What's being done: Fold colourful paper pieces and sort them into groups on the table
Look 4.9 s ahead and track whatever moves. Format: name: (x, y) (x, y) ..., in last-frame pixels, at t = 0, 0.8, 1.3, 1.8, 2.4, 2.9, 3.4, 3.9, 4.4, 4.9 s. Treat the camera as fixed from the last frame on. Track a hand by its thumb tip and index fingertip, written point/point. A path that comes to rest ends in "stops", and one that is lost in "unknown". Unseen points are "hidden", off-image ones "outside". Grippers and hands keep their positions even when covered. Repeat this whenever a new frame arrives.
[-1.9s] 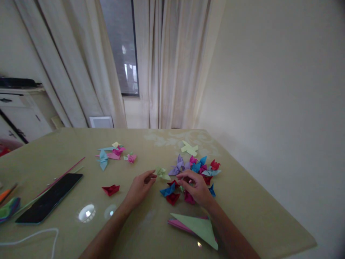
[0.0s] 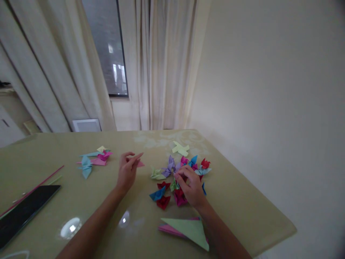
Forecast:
magenta origami flower: (105, 155) (105, 155) (105, 155) (108, 154) (116, 158) (136, 166) (142, 168) (143, 168) (165, 187) (165, 183)
light blue origami butterfly: (86, 167) (86, 167) (86, 167) (84, 159) (89, 164) (104, 170) (105, 174) stops
pink paper triangle: (97, 162) (97, 162) (97, 162) (91, 162) (83, 163) (107, 162) (113, 169) stops
light blue paper triangle: (92, 154) (92, 154) (92, 154) (94, 154) (96, 154) (110, 159) (126, 165) stops
small pink origami crane: (140, 163) (164, 163) stops
pale green folded origami piece: (174, 186) (174, 186) (179, 176) (173, 186) stops
left hand: (138, 158)/(142, 154) (139, 161)/(140, 162) (162, 155)/(163, 155) (115, 153)/(105, 148) (120, 159)/(116, 156) (134, 167)/(134, 162) (137, 173)/(137, 174) (141, 174)/(142, 172) (154, 191)/(161, 187) (153, 187)/(158, 184)
right hand: (176, 173)/(177, 180) (178, 172)/(179, 179) (182, 170)/(180, 171) (178, 174)/(176, 177) (176, 174)/(175, 179) (175, 174)/(175, 179) (176, 175)/(175, 179) (174, 176)/(173, 180) (168, 187)/(164, 185) (169, 181)/(169, 184)

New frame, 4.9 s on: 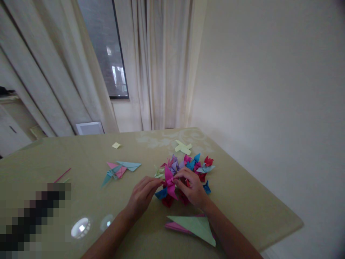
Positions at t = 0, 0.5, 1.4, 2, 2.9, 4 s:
magenta origami flower: (170, 182) (172, 177) (181, 151) (183, 158) stops
light blue origami butterfly: (111, 175) (111, 175) (111, 170) (123, 164) (173, 167) (164, 145)
pink paper triangle: (119, 170) (119, 170) (119, 170) (119, 170) (115, 164) (123, 158)
left hand: (158, 186)/(163, 182) (152, 180)/(157, 175) (115, 167)/(116, 165) (118, 164)/(121, 163) (132, 169)/(129, 164) (118, 165)/(121, 165)
right hand: (173, 180)/(174, 182) (176, 176)/(176, 179) (184, 151)/(183, 152) (183, 157)/(181, 157) (175, 168)/(176, 167) (167, 143)/(167, 143)

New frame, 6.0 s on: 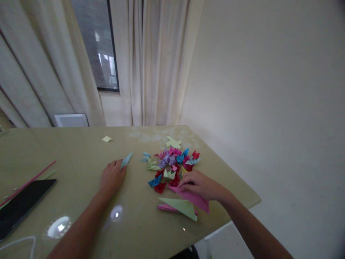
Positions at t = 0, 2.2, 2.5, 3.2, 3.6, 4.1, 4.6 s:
stack of folded paper triangles: (180, 207) (180, 207) (180, 207) (168, 206) (168, 206) (182, 205) (180, 205)
pink paper triangle: (194, 198) hidden hidden hidden hidden (185, 194) (183, 197)
light blue paper triangle: (127, 160) hidden (169, 194) (168, 198) (179, 202) (185, 202) (183, 202)
small yellow folded paper: (107, 139) hidden (105, 142) (129, 161) (166, 195) (200, 175) (201, 176)
left hand: (124, 165)/(123, 161) (112, 139)/(107, 139) (108, 142)/(107, 142) (127, 166)/(131, 163) (162, 193)/(169, 186) (174, 211)/(178, 196) (170, 213)/(173, 200)

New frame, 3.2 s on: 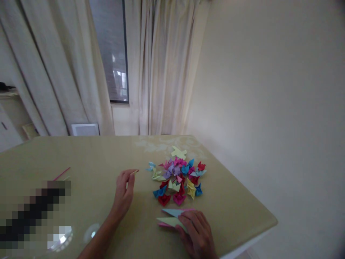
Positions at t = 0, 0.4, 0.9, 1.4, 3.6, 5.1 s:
stack of folded paper triangles: (172, 221) (172, 220) (188, 222) (185, 223) (170, 190) (170, 188)
light blue paper triangle: (173, 212) (185, 217) (190, 218) (188, 219) (175, 191) hidden
small yellow folded paper: (135, 171) (170, 208) (207, 188) (207, 190) (204, 190) (206, 188)
left hand: (133, 176)/(137, 173) (166, 206)/(174, 198) (179, 228)/(184, 211) (175, 231)/(178, 215) (159, 191)/(166, 197) (164, 199)/(163, 210)
right hand: (182, 226)/(178, 221) (175, 212)/(172, 208) (209, 189)/(210, 185) (204, 192)/(205, 186) (201, 188)/(200, 178) (163, 184)/(168, 183)

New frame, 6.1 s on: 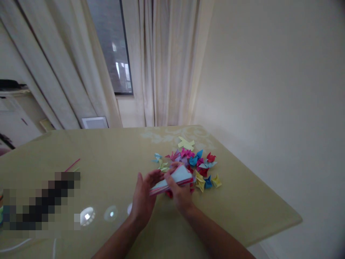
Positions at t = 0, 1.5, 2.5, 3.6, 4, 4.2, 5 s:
stack of folded paper triangles: (174, 180) (171, 180) (182, 171) stops
light blue paper triangle: (178, 175) (175, 176) (184, 167) stops
left hand: (143, 172)/(161, 173) (135, 170)/(152, 169) (163, 184)/(165, 179) (160, 179)/(160, 173) (160, 179)/(161, 174) stops
right hand: (165, 173)/(169, 172) (156, 179)/(159, 183) (165, 171)/(166, 172) (176, 163)/(179, 164) (176, 162)/(178, 165) (176, 161)/(177, 166) (175, 163)/(175, 168)

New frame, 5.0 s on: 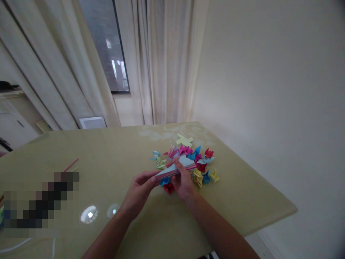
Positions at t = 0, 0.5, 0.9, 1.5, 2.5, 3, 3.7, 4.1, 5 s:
left hand: (157, 177)/(158, 173) (158, 176)/(157, 170) (156, 173)/(156, 169) (153, 173)/(155, 167) (156, 173)/(156, 167) (155, 173)/(155, 167) (152, 172)/(151, 170) (153, 172)/(151, 173) (153, 172)/(153, 170)

